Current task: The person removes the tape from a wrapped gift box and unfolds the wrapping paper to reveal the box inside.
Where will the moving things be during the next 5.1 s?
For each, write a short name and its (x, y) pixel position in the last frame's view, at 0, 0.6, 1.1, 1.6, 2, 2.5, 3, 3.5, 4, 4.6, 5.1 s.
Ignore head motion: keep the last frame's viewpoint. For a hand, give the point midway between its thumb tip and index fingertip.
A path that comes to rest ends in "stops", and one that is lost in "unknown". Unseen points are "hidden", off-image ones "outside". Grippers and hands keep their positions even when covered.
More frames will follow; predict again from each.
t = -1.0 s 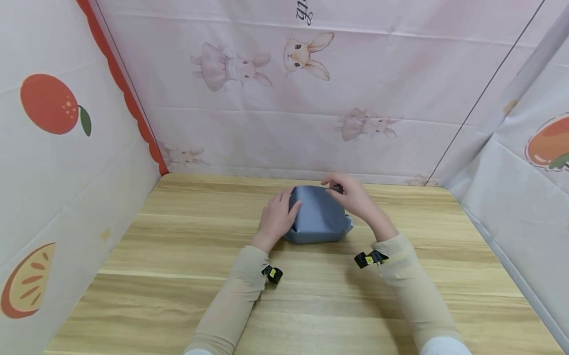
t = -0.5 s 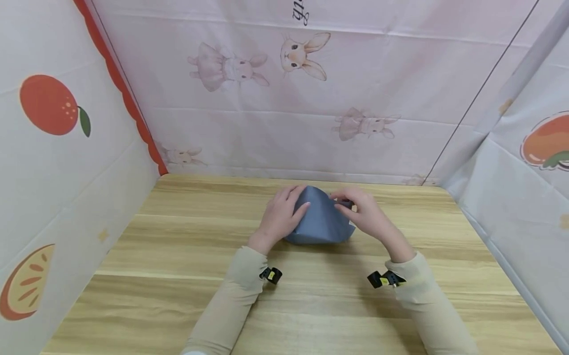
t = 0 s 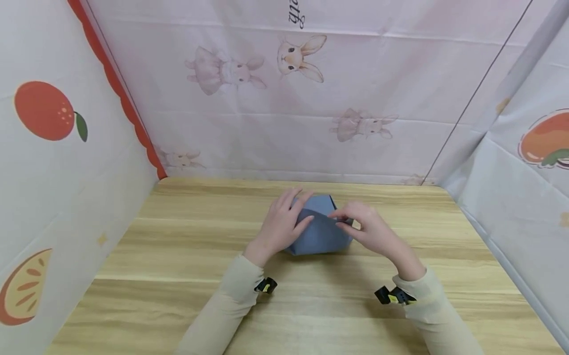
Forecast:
blue-gray wrapping paper: (318, 228) (316, 232) (314, 244) (312, 250) (313, 256) stops
left hand: (309, 204) (304, 245) (293, 257) (294, 289) (300, 308) (303, 300) (302, 284) (293, 285) (274, 274) (274, 269) (279, 240)
right hand: (329, 221) (336, 239) (340, 259) (339, 283) (346, 287) (341, 275) (320, 287) (328, 282) (345, 276) (348, 270) (344, 242)

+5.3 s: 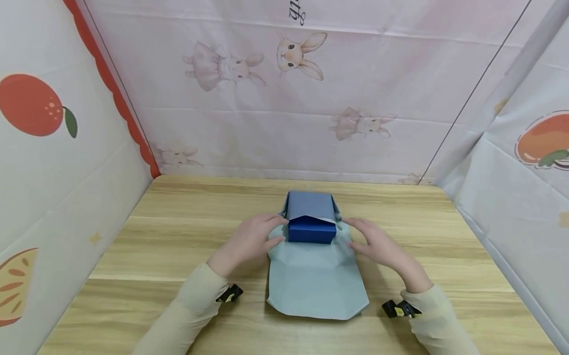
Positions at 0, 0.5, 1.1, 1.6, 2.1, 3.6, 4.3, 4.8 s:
left hand: (283, 230) (292, 217) (291, 213) (286, 195) (280, 177) (285, 194) unknown
right hand: (341, 231) (334, 225) (337, 222) (339, 199) (334, 175) (323, 188) (321, 192) (323, 196)

